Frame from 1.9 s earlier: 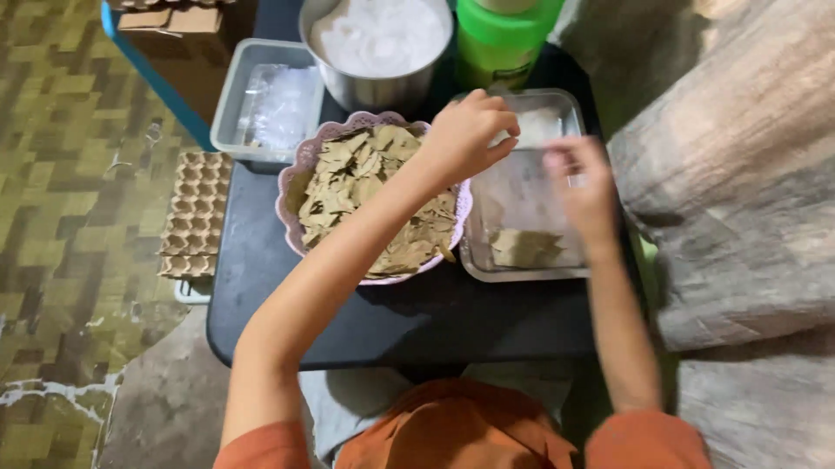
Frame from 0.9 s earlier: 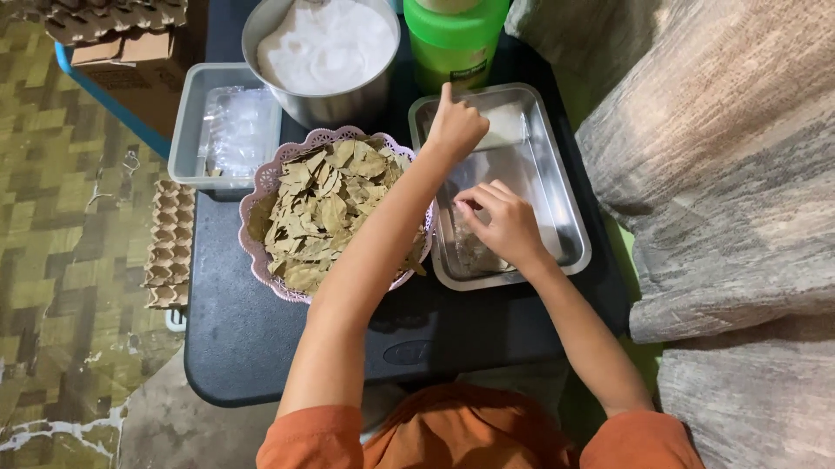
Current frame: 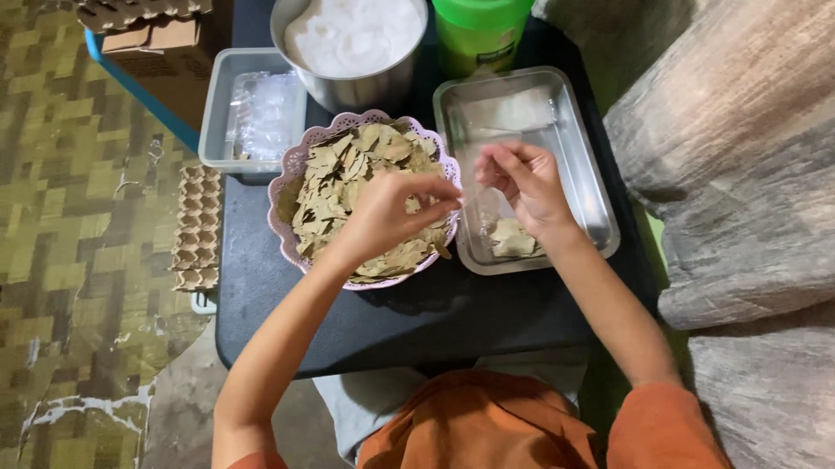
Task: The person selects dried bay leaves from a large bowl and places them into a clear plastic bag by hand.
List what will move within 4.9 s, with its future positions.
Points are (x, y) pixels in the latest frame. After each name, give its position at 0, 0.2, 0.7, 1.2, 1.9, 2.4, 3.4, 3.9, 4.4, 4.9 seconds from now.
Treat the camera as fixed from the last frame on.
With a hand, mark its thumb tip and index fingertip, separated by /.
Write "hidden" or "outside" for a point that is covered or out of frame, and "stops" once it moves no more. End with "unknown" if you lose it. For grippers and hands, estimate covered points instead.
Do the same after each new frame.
small clear plastic bag: (480, 198) (462, 184) (461, 197) (466, 191) (484, 194) (487, 171) (464, 175) (454, 182) (454, 159) (456, 157)
left hand: (455, 211)/(462, 197) (440, 195)/(443, 180) (445, 187)/(447, 180) (450, 183)/(454, 181) (407, 126)/(409, 128) (426, 141)/(424, 102) (454, 176)/(450, 159) (437, 162)/(431, 168) (428, 140)/(426, 141) (433, 155)/(428, 143)
right hand: (500, 152)/(489, 149) (464, 169)/(460, 149) (453, 187)/(456, 172) (460, 178)/(462, 171) (480, 170)/(475, 159) (478, 176)/(480, 177) (462, 191)/(465, 191) (462, 182)/(466, 195) (465, 178)/(461, 182) (462, 179)/(457, 165)

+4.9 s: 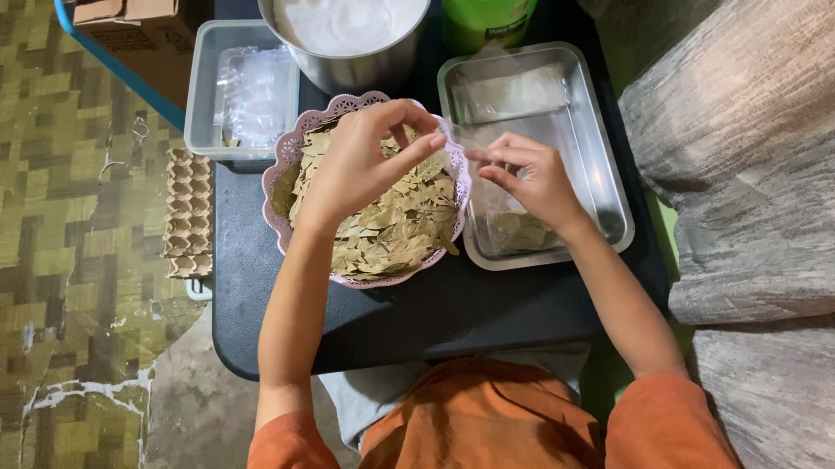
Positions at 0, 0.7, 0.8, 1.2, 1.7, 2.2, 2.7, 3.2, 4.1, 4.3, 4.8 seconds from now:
small clear plastic bag: (470, 146) (472, 196) (475, 196) (481, 164) (491, 171) (496, 152) (496, 142) stops
oval dried bay leaf: hidden hidden hidden hidden hidden hidden hidden hidden (382, 92) (399, 86) (436, 124)
left hand: (447, 145)/(440, 131) (470, 206)/(487, 197) (460, 217)/(485, 203) (445, 189)/(480, 155) (447, 251)/(490, 181) (390, 197)/(389, 169) (391, 235)/(403, 220) (387, 235)/(407, 212) (364, 93)/(358, 93) (379, 91)/(371, 89) (414, 118)/(408, 127)
right hand: (474, 169)/(468, 153) (474, 190)/(468, 175) (475, 198)/(465, 181) (526, 141)/(467, 118) (520, 148)/(474, 139) (536, 112)/(499, 114) (527, 115)/(491, 121) (532, 113)/(492, 118) (518, 129)/(489, 118) (517, 130)/(488, 119) (516, 136)/(489, 120)

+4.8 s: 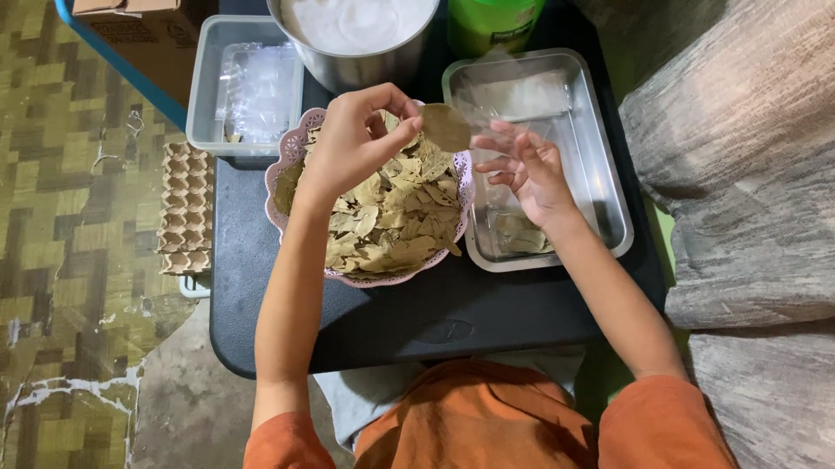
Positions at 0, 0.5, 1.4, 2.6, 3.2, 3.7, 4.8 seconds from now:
small clear plastic bag: (496, 141) (495, 146) (502, 158) (502, 151) (509, 147) stops
oval dried bay leaf: (444, 126) (476, 141) (498, 159) (498, 148) (509, 146) stops
left hand: (422, 120)/(416, 128) (446, 140)/(443, 122) (468, 160)/(477, 144) (431, 137)/(443, 113) (389, 150)/(395, 146) (369, 139)/(378, 115) (399, 155)/(410, 112)
right hand: (520, 140)/(493, 124) (517, 142)/(500, 124) (538, 128)/(506, 126) (520, 140)/(500, 137) (526, 131)/(508, 126) (517, 134)/(506, 126) (523, 131)/(510, 124)

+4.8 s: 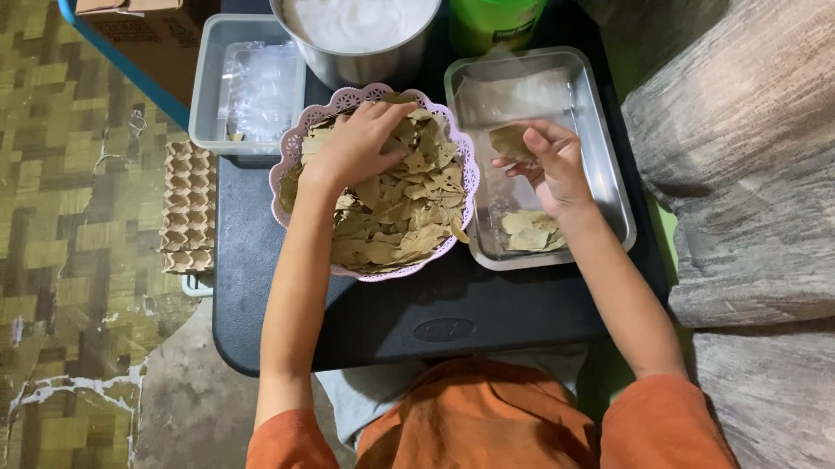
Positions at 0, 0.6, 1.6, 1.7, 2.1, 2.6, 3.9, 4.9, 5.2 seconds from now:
dried bay leaf with jagged edge: hidden hidden (383, 149) (381, 148) (400, 96) (417, 89) (434, 107) (472, 124) (486, 130)
left hand: (401, 154)/(413, 111) (400, 140)/(392, 136) (381, 135)/(379, 134) (380, 130)/(378, 131) (376, 92)/(373, 89) (390, 87)/(386, 86) (405, 100)/(406, 102) (448, 117)/(443, 122) (459, 136)/(460, 130)
right hand: (526, 130)/(512, 123) (525, 131)/(512, 123) (516, 141)/(503, 129) (515, 142)/(504, 129) (518, 149)/(507, 135) (525, 142)/(515, 130) (537, 132)/(532, 135) (535, 133)/(530, 133) (534, 133)/(525, 131)

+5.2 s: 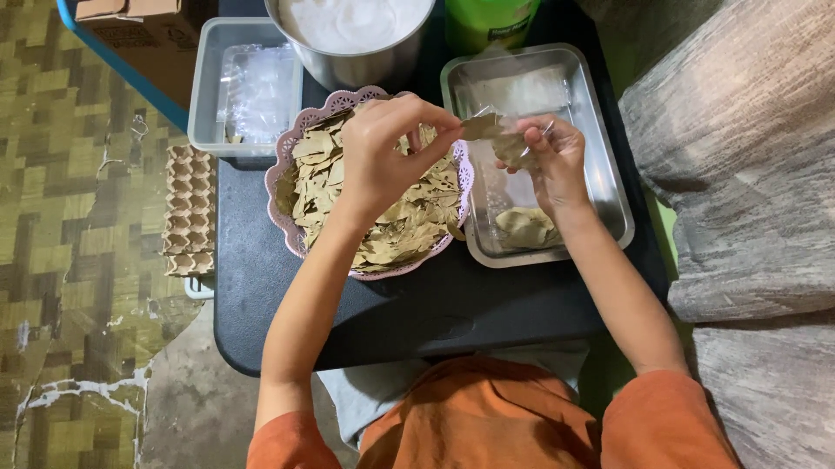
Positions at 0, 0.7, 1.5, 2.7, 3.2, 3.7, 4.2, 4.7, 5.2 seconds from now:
small clear plastic bag: (511, 141) (504, 154) (505, 155) (502, 159) (506, 157) (512, 151) (503, 152) (500, 157) (496, 163)
oval dried bay leaf: (514, 151) (501, 164) (502, 163) (501, 170) (503, 163) (512, 154) (504, 157) (500, 165) (498, 169)
dried bay leaf with jagged edge: (480, 126) (495, 141) (485, 131) (480, 148) (479, 145) (398, 98) (446, 138) (494, 153) (493, 164)
left hand: (454, 133)/(455, 126) (475, 148)/(476, 138) (462, 130)/(470, 118) (467, 162)/(464, 157) (463, 143)/(457, 141) (389, 105)/(382, 104) (436, 132)/(432, 128) (469, 152)/(473, 144) (472, 160)/(478, 146)
right hand: (530, 129)/(522, 127) (495, 148)/(506, 133) (503, 145)/(507, 135) (492, 152)/(499, 142) (505, 153)/(504, 144) (517, 146)/(517, 137) (508, 153)/(508, 141) (494, 159)/(504, 141) (500, 152)/(505, 155)

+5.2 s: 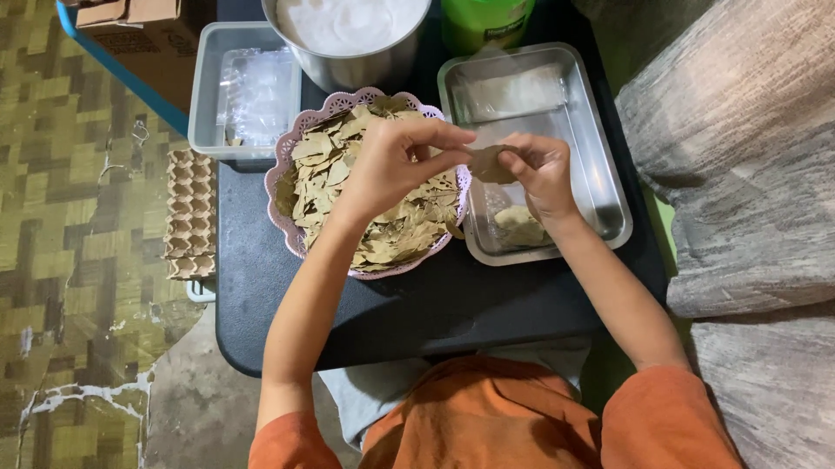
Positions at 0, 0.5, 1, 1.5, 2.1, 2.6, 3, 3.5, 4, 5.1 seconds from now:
small clear plastic bag: (492, 160) (492, 162) (486, 178) (490, 176) (487, 177) (492, 160) (484, 163) (485, 168) stops
oval dried bay leaf: (494, 167) (495, 167) (487, 183) (491, 181) (488, 182) (495, 167) (490, 170) stops
dried bay leaf with jagged edge: (489, 162) (491, 161) (483, 179) (491, 172) (485, 173) (491, 159) (484, 162) stops
left hand: (468, 157)/(474, 143) (460, 143)/(441, 137) (477, 191)/(476, 158) (484, 176)/(467, 165) (478, 165)/(455, 163) (442, 153)/(400, 147) (449, 168)/(459, 154) (455, 176)/(472, 172) (450, 166)/(468, 164) (474, 178)/(473, 169)
right hand: (497, 150)/(501, 153) (502, 153)/(499, 149) (475, 168)/(481, 164) (473, 174)/(482, 176) (477, 164)/(478, 189) (509, 150)/(485, 141) (508, 147)/(484, 136) (497, 151)/(477, 147) (492, 149)/(476, 141) (488, 151)/(469, 135)

